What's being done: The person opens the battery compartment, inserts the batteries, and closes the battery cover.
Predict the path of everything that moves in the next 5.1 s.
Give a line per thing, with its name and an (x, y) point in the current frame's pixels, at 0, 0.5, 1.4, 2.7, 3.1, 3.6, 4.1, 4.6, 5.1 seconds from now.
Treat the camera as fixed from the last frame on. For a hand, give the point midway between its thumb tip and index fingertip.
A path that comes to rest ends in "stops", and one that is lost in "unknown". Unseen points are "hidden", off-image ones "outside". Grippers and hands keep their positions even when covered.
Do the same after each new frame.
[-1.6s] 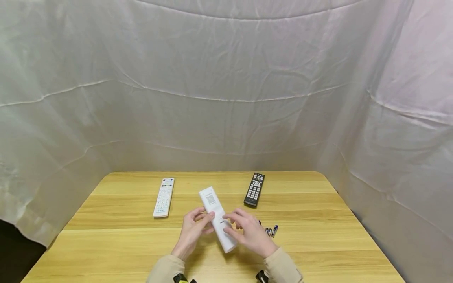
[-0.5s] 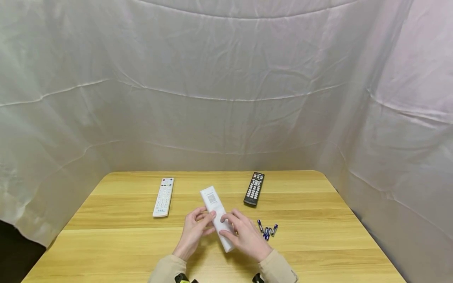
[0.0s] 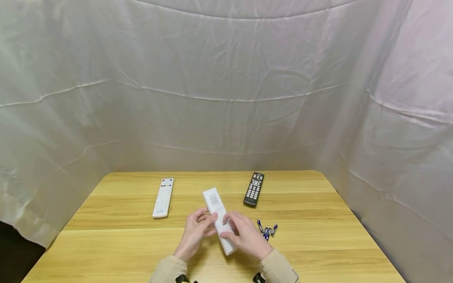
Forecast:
white battery cover: (226, 238) (229, 239) (229, 240) (230, 236) (230, 233) (236, 225) (257, 215) (279, 210) (294, 217)
right hand: (224, 229) (225, 231) (226, 232) (227, 231) (226, 229) (233, 222) (254, 209) (276, 203) (292, 211)

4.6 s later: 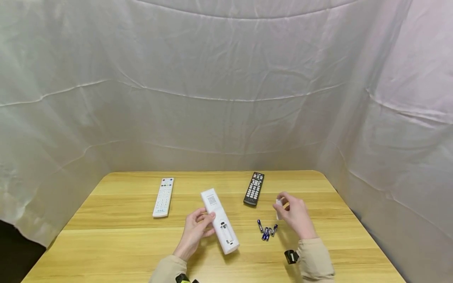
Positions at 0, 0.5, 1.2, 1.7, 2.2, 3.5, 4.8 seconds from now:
white battery cover: (279, 210) (294, 216) (296, 218) hidden hidden hidden hidden
blue battery: (275, 230) (275, 230) (275, 230) (275, 230) (274, 231) (278, 233) (262, 213)
right hand: (277, 202) (293, 210) (295, 215) (283, 215) (276, 221) (277, 226) (263, 205)

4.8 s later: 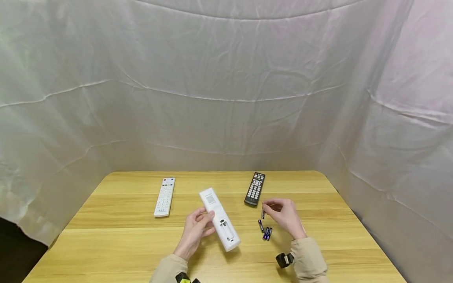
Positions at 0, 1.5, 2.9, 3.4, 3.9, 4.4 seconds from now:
large white remote control: (219, 219) (218, 219) (217, 216) (215, 212) stops
blue battery: (263, 212) (228, 231) (226, 224) stops
right hand: (264, 205) (226, 223) (223, 227) (221, 229) stops

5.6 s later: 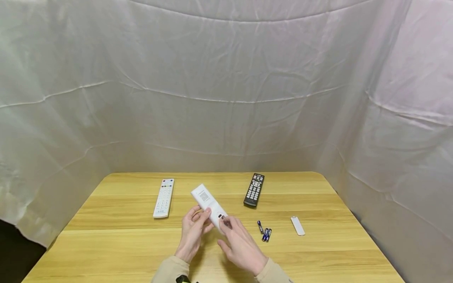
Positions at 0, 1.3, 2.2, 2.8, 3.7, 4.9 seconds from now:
blue battery: (260, 227) (260, 227) (260, 227) (258, 222) (247, 217) (232, 219)
right hand: (220, 230) (225, 226) (259, 219) (258, 222) (246, 214) (236, 220)

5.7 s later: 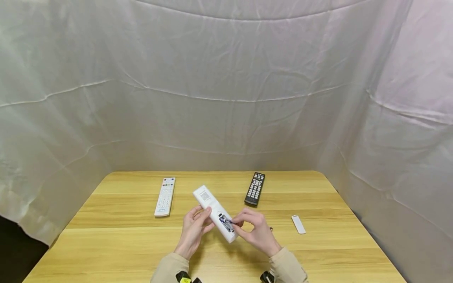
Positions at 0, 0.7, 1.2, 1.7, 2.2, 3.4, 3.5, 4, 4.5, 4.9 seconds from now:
right hand: (233, 225) (232, 228) (232, 228) (232, 229) (233, 230) (236, 230) (236, 230) (236, 226) (252, 211) (271, 206)

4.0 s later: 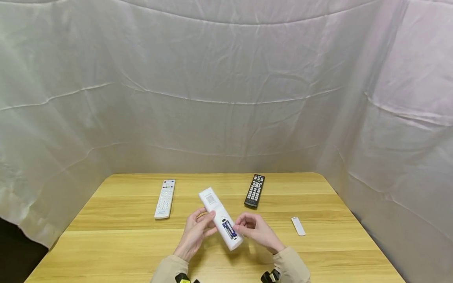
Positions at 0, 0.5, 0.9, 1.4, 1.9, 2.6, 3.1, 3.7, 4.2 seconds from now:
white battery cover: (298, 226) (298, 226) (298, 226) (298, 226) (298, 226) (294, 219) stops
right hand: (236, 227) (252, 212) (271, 207) (292, 210) (294, 213) (293, 217) (293, 220) (294, 222) (296, 217)

